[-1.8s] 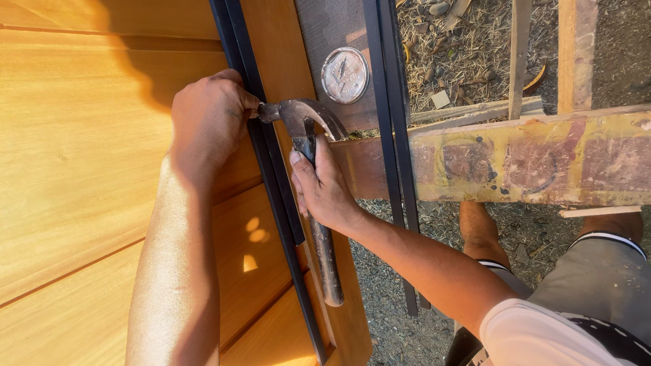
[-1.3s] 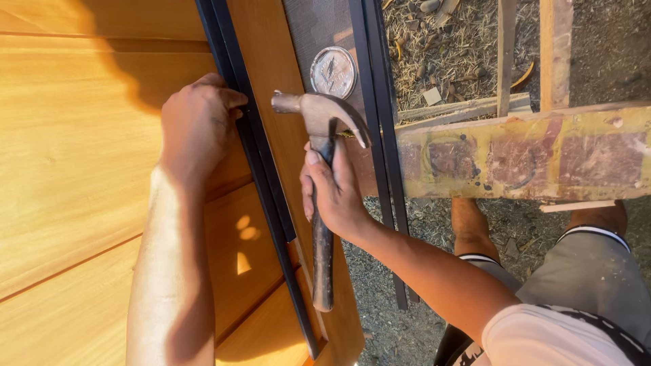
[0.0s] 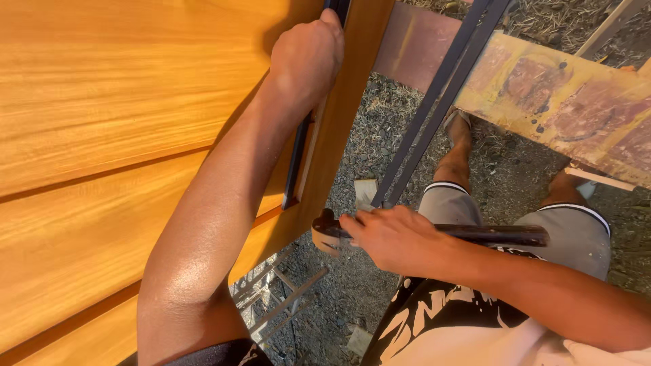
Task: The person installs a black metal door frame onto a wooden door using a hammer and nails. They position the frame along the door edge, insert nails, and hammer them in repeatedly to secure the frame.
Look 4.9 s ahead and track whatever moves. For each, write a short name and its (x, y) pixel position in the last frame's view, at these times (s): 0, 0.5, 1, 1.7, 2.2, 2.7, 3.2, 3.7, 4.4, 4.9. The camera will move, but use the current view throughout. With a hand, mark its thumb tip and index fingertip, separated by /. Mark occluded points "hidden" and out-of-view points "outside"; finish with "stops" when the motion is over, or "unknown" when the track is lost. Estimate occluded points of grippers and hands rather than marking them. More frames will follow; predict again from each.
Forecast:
claw hammer with dark handle: (417, 235) (356, 177) (347, 169) (350, 170) (375, 208) (494, 253) (382, 210) (298, 210) (296, 197) (314, 214)
left hand: (326, 44)/(320, 41) (342, 49)/(345, 42) (344, 51)/(344, 42) (336, 52)/(337, 45) (332, 57)/(325, 32) (314, 126)/(301, 133) (310, 180)/(314, 175) (324, 170)/(326, 166) (332, 166)/(327, 165) (321, 172)/(325, 168)
right hand: (357, 245)/(349, 224) (313, 219)/(287, 208) (301, 212)/(294, 214) (309, 215)/(305, 215) (317, 244)/(316, 232) (416, 256)/(417, 236) (338, 228)/(322, 209) (285, 226)/(271, 220) (286, 221)/(271, 215) (301, 225)/(290, 207)

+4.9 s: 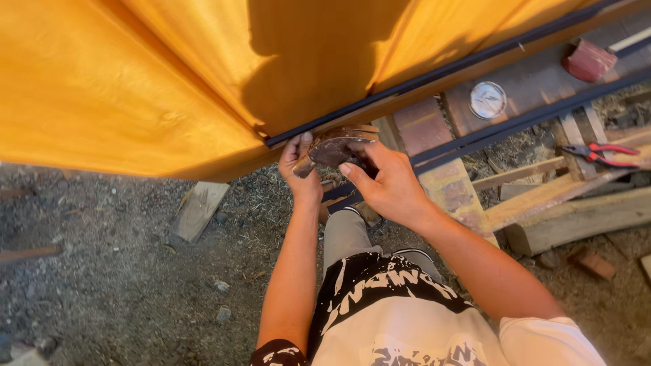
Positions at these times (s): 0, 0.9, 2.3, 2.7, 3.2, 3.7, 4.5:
claw hammer with dark handle: (376, 168) (475, 270) (480, 108) (474, 105) (497, 97) (469, 109) (511, 100)
left hand: (305, 138)/(311, 138) (404, 63)/(403, 65) (466, 37)/(466, 32) (473, 38)/(472, 32) (473, 43)/(472, 33) stops
right hand: (345, 167)/(346, 144) (481, 252)/(470, 234) (492, 98)/(485, 92) (483, 93)/(483, 88) (496, 93)/(504, 95) (484, 88)/(484, 82) (513, 89)/(524, 89)

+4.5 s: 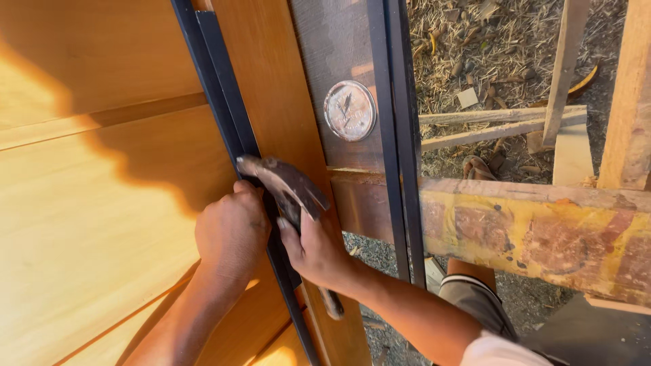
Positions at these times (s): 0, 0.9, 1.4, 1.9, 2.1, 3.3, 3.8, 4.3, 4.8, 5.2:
claw hammer with dark handle: (300, 226) (326, 224) (295, 218) (294, 216) (312, 221) (352, 255) outside outside outside outside
left hand: (256, 197)/(245, 206) (252, 214)/(242, 205) (258, 216)/(242, 208) (258, 217)/(242, 207) (254, 219)/(242, 207) (257, 213)/(242, 200) (335, 116)/(323, 113) (356, 112)/(337, 98) (352, 179)/(350, 171) (383, 305)/(383, 293)
right hand: (286, 222)/(292, 192) (314, 236)/(316, 203) (285, 224)/(286, 197) (284, 232)/(287, 203) (295, 230)/(295, 219) (340, 272)/(335, 251) outside outside outside (595, 312)/(579, 281)

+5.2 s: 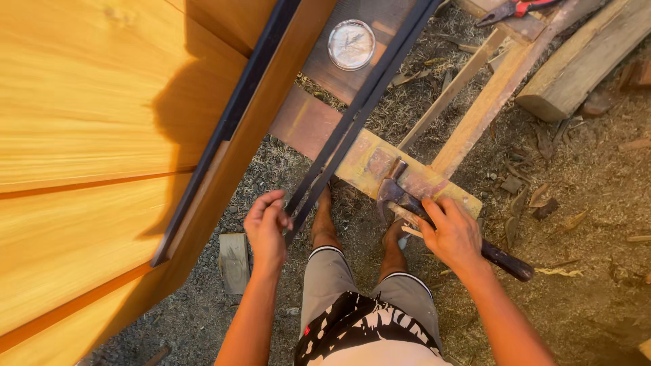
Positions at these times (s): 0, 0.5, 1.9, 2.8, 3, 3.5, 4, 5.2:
short black trim strip with bare wood side: hidden hidden hidden (494, 6) (635, 9) (433, 202) (295, 132) (270, 124)
left hand: (279, 200)/(282, 192) (224, 188)/(223, 157) (250, 171)/(229, 142) (293, 277)/(300, 271) (294, 292)/(300, 286) (219, 291)/(227, 285) (167, 263)/(179, 243) (162, 255)/(170, 245)
right hand: (419, 219)/(424, 199) (328, 151)/(330, 132) (285, 131)/(286, 124) (543, 46)/(523, 77) outside/(612, 58) (378, 224)/(383, 207) (241, 180)/(249, 171) (224, 178)/(232, 173)

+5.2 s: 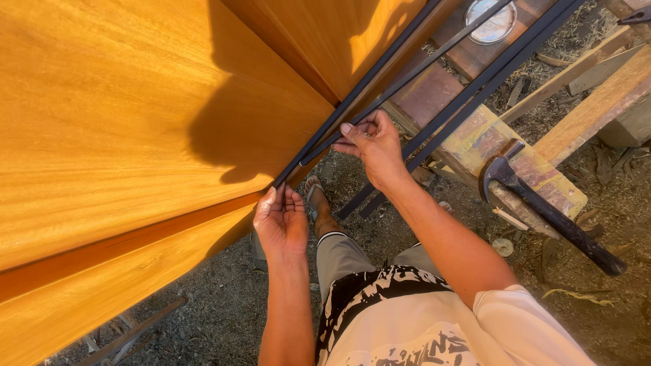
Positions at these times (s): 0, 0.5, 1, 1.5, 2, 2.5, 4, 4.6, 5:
claw hammer with dark handle: (544, 210) (544, 210) (542, 209) (539, 227) (367, 227) (339, 230) (328, 229) (401, 226) (544, 199)
short black trim strip with bare wood side: (412, 77) (479, 145) (557, 229) (573, 328) outside outside outside outside (489, 190)
left hand: (268, 190)/(273, 183) (359, 237)/(349, 221) (393, 312)/(385, 295) outside/(402, 342) outside outside outside outside/(395, 342) (383, 282)/(378, 273)
right hand: (347, 125)/(354, 122) (378, 213)/(383, 202) (519, 191)/(542, 162) (518, 193)/(517, 179) (353, 185)/(348, 196) (325, 198)/(319, 210) (318, 203)/(310, 215) (378, 198)/(375, 193) (499, 172)/(520, 159)

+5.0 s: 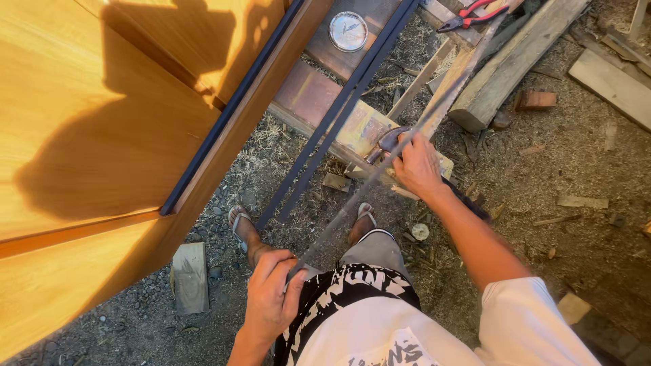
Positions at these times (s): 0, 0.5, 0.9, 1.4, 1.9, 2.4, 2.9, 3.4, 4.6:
short black trim strip with bare wood side: (381, 170) (317, 140) (280, 105) (271, 89) (263, 97) (246, 109) (241, 107) stops
left hand: (305, 271)/(299, 264) (269, 230)/(261, 228) (221, 227)/(218, 231) (228, 210)/(237, 210) (201, 194)/(202, 191) (206, 209)/(211, 203) (247, 204)/(255, 201) (250, 223)/(257, 223) (263, 257)/(269, 264)
right hand: (388, 156)/(400, 142) (333, 145)/(323, 139) (292, 89)/(293, 96) (278, 75)/(280, 82) (270, 86)/(277, 94) (255, 95)/(262, 102) (254, 94)/(258, 98) (391, 41)/(389, 30) (375, 73)/(391, 61)

